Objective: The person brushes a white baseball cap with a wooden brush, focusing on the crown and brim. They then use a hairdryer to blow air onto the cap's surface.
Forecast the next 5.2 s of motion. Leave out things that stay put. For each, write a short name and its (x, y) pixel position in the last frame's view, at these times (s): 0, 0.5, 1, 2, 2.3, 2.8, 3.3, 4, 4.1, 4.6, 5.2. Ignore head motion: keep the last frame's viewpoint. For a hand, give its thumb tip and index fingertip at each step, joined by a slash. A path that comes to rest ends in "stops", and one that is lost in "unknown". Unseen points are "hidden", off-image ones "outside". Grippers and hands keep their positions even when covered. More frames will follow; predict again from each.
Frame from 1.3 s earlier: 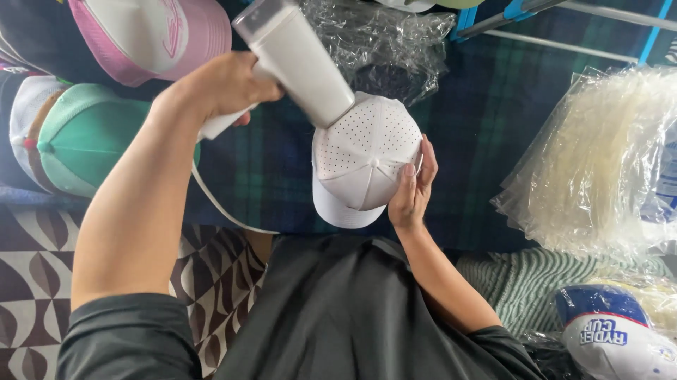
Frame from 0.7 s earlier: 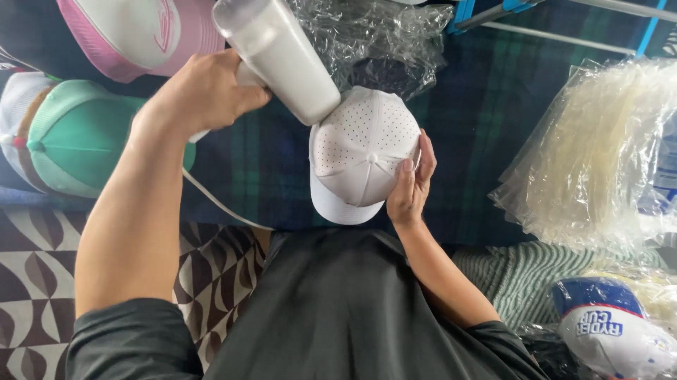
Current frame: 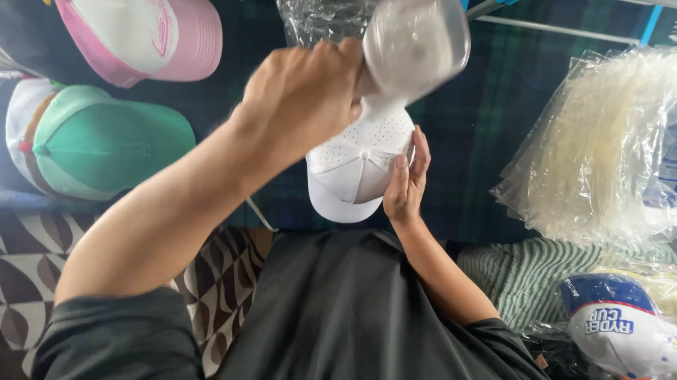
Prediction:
white handheld steamer (hairdryer-like): (407, 58) (321, 41) (277, 58) (434, 102) (430, 100) (488, 78) (474, 77) (449, 75) (426, 101) (489, 68) (423, 107)
left hand: (356, 88)/(340, 71) (293, 59)/(279, 59) (257, 105)/(250, 84) (379, 112)/(367, 95) (370, 128)/(358, 109) (452, 69)/(458, 44) unknown

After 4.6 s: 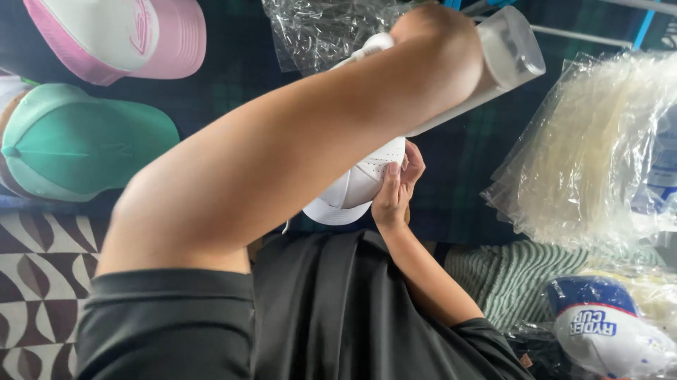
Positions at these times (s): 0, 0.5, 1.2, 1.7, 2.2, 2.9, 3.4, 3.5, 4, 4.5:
white handheld steamer (hairdryer-like): (481, 74) (411, 116) (347, 42) (362, 69) (247, 87) (297, 139) (243, 150) (244, 147) (245, 132) (251, 129)
left hand: (426, 88)/(434, 65) (343, 112)/(338, 113) (317, 54)/(303, 28) (309, 111)/(303, 76) (231, 123)/(225, 113) (283, 177)/(255, 168) (254, 178)/(251, 183) (253, 176)/(251, 179) (252, 163)/(250, 162) (250, 165)/(239, 152)
right hand: (395, 166)/(406, 147) (397, 164)/(406, 149) (399, 163)/(407, 146) (399, 162)/(407, 145) (398, 162)/(407, 145) (383, 154)/(402, 122) stops

